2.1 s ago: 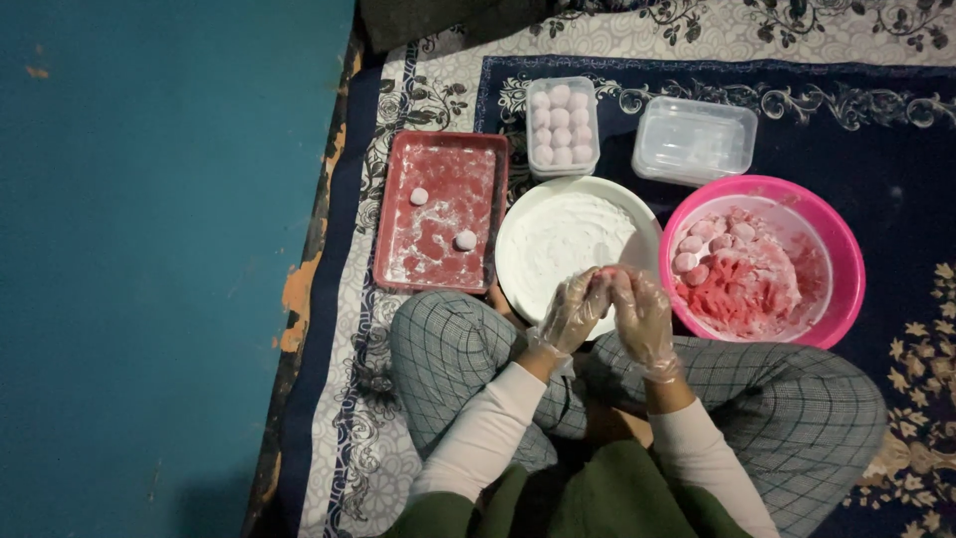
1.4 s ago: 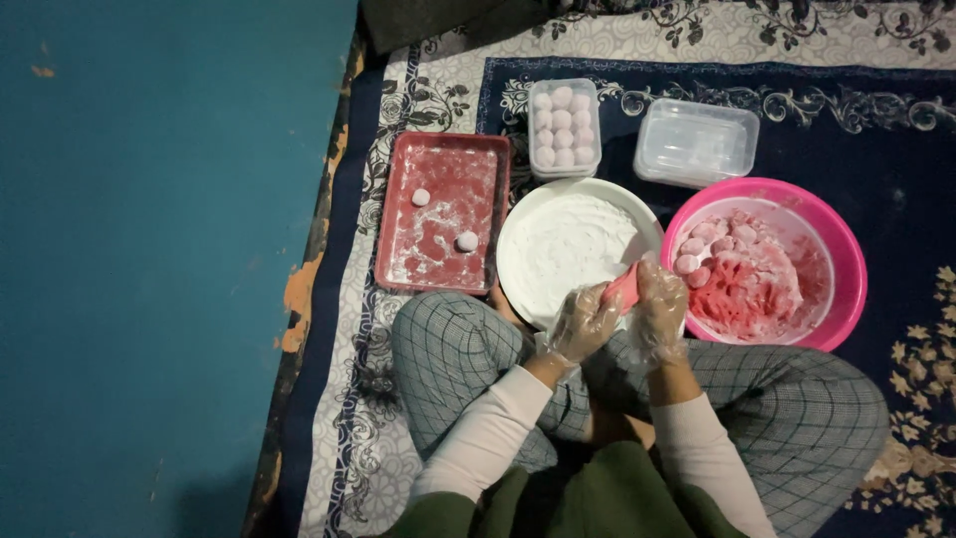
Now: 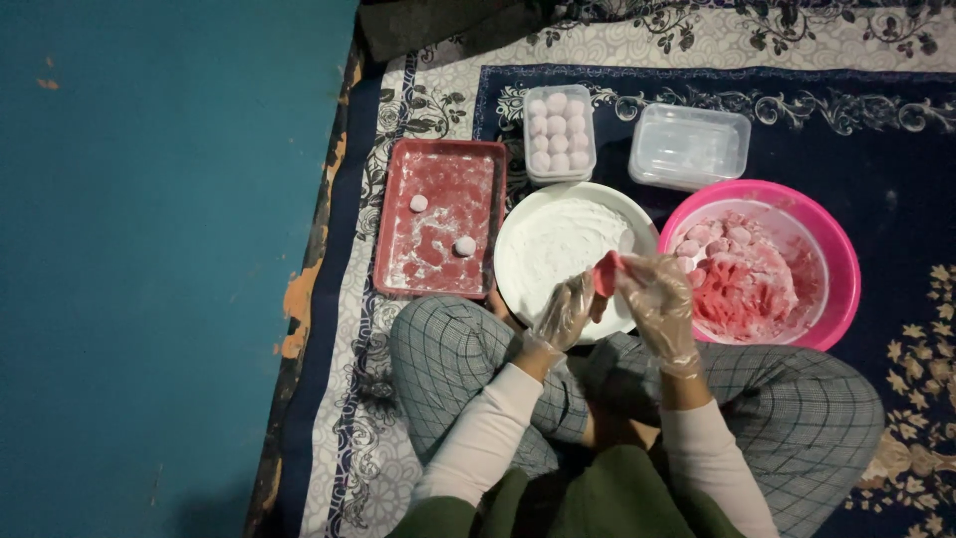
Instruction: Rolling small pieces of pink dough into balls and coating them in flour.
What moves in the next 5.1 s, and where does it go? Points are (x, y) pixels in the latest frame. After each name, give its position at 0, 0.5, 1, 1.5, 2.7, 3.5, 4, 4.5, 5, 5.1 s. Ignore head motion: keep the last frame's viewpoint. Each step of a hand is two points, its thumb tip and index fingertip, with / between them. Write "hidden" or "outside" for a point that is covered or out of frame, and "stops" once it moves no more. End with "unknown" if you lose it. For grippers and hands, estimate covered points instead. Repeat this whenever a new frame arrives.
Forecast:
small pink dough ball: (605, 273) (597, 275) (596, 276) (582, 283) (602, 282) (596, 285) stops
left hand: (591, 270)/(596, 306) (590, 265)/(604, 297) (588, 261)/(610, 257) (575, 259)/(591, 280) (607, 278)/(615, 255) (642, 299)/(624, 283) (611, 288)/(603, 287) (591, 274)/(609, 260) (582, 243)/(618, 276) (590, 240)/(623, 271)
right hand: (602, 274)/(610, 258) (626, 282)/(622, 270) (593, 291)/(606, 272) (596, 293)/(602, 268) (587, 286)/(594, 277) (605, 295)/(614, 285) (620, 270)/(635, 276) (618, 272)/(627, 249) (586, 302)/(594, 270) (590, 298)/(596, 275)

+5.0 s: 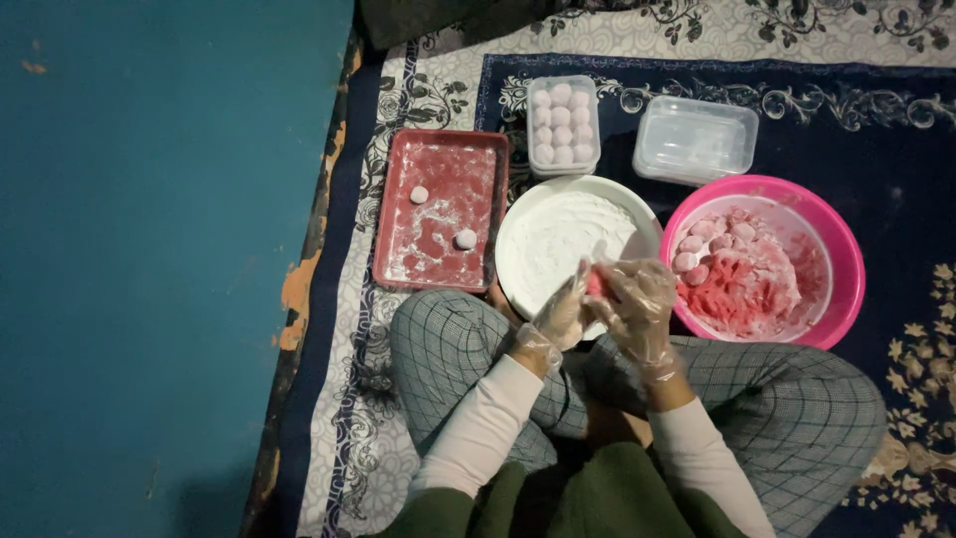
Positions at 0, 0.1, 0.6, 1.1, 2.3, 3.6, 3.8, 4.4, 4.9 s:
left hand: (586, 238)/(621, 273) (593, 235)/(626, 267) (594, 259)/(619, 291) (585, 252)/(602, 279) (610, 282)/(614, 272) (586, 259)/(615, 251) (577, 248)/(612, 256) (586, 256)/(635, 284) (594, 258)/(637, 266)
right hand: (587, 298)/(596, 266) (592, 294)/(598, 270) (611, 277)/(620, 281) (598, 309)/(606, 260) (611, 288)/(612, 261) (616, 272)/(617, 277) (632, 279)/(643, 244) (590, 294)/(617, 271) (599, 282)/(594, 270)

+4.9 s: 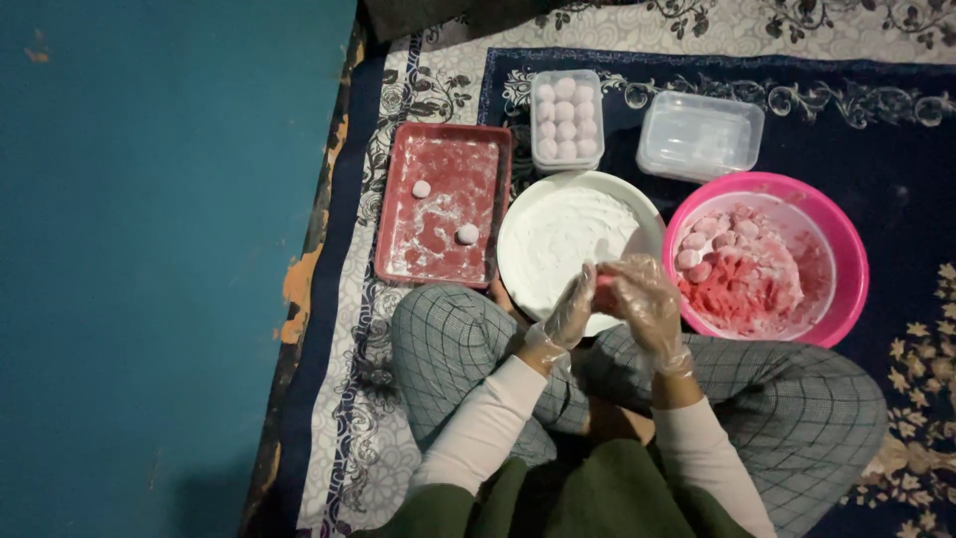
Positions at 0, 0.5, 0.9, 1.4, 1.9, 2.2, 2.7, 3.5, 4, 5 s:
left hand: (597, 257)/(640, 265) (611, 265)/(632, 271) (599, 254)/(623, 290) (602, 266)/(609, 261) (561, 244)/(614, 259) (575, 248)/(611, 255) (539, 257)/(573, 237) (546, 305)/(540, 237) (569, 256)/(636, 259) (610, 292)/(631, 280)
right hand: (602, 281)/(597, 270) (641, 267)/(622, 263) (600, 286)/(603, 269) (662, 268)/(640, 250) (660, 260)/(651, 231) (581, 265)/(586, 217) (572, 321)/(574, 270) (574, 280)/(586, 227) (586, 281)/(619, 224) (608, 268)/(640, 225)

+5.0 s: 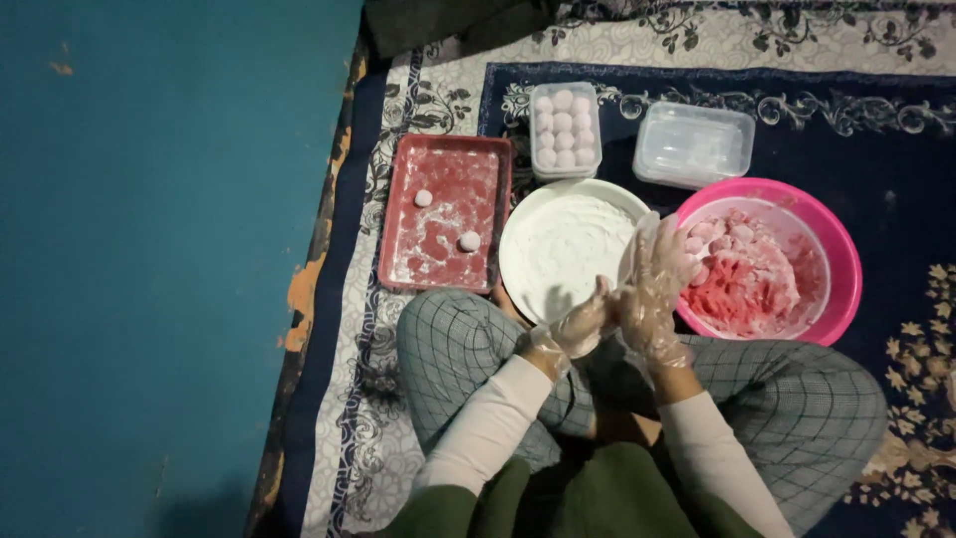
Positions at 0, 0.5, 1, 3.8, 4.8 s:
small pink dough ball: hidden (594, 301) hidden (596, 250) hidden
left hand: (611, 296)/(631, 283) (563, 256)/(616, 252) (561, 246)/(627, 253) (434, 204)/(446, 172) (477, 198)/(464, 183)
right hand: (609, 271)/(640, 228) (646, 247)/(646, 200) (590, 267)/(596, 221) (584, 262)/(594, 229) (556, 219)/(566, 207)

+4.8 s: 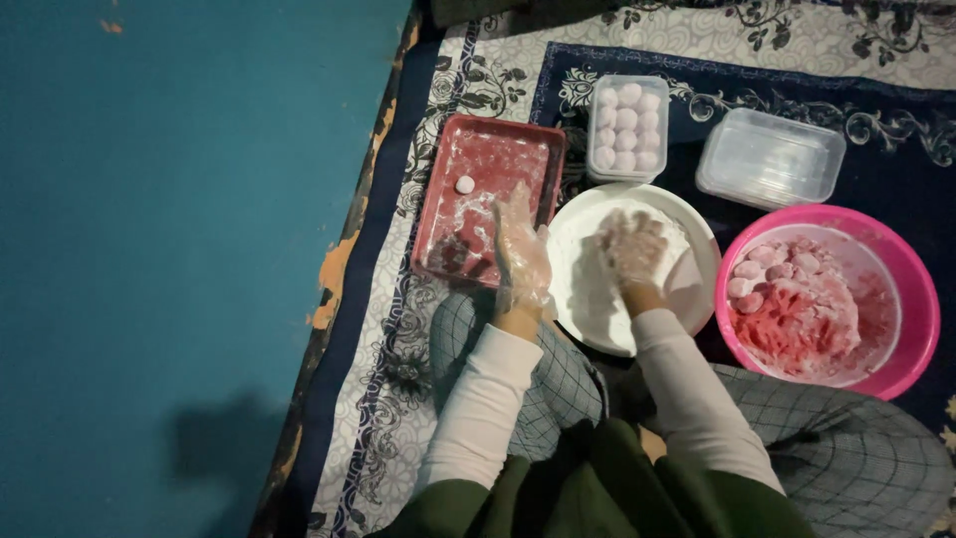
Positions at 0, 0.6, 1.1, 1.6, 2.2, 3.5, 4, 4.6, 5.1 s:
left hand: (535, 202)/(519, 181) (492, 213)/(511, 187) (535, 212)/(516, 185) (493, 208)/(519, 186) (505, 209)/(512, 187) (495, 212)/(514, 189) stops
right hand: (607, 224)/(618, 211) (633, 284)/(651, 278) (652, 232)/(662, 229) (587, 231)/(582, 223) (629, 250)/(622, 253) (661, 266)/(650, 264) (672, 267)/(673, 270) (624, 284)/(637, 290) (632, 275)/(629, 268)

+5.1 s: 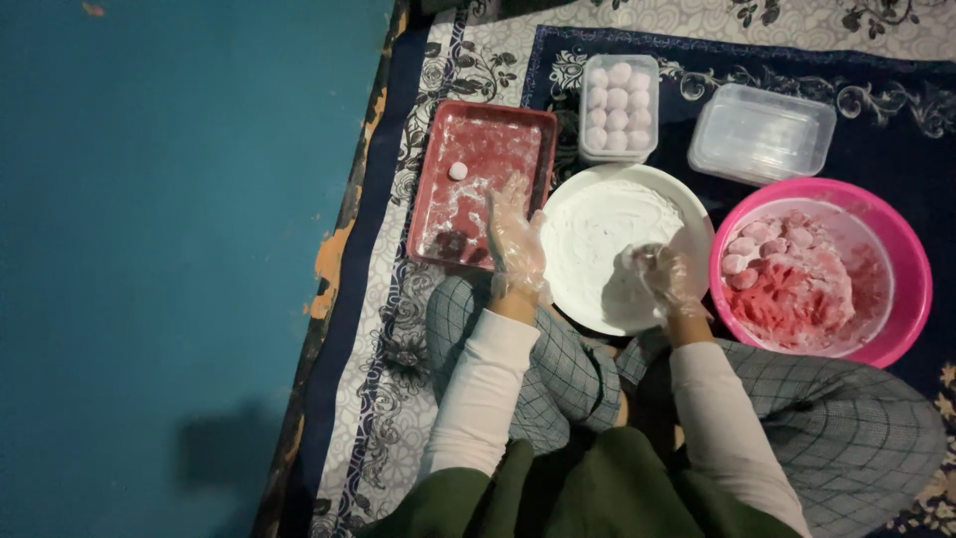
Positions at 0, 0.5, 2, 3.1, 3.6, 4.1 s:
small pink dough ball: hidden hidden (664, 252) (658, 263) (653, 269) (556, 168)
left hand: (486, 196)/(512, 174) (487, 196)/(513, 174) (634, 237)/(641, 222) (644, 249)/(642, 245) (670, 283)/(664, 256) (560, 156)/(554, 151)
right hand: (631, 259)/(629, 252) (625, 277)/(635, 263) (660, 258)/(659, 230) (665, 256)/(661, 238) (651, 261)/(660, 260) (644, 272)/(647, 274)

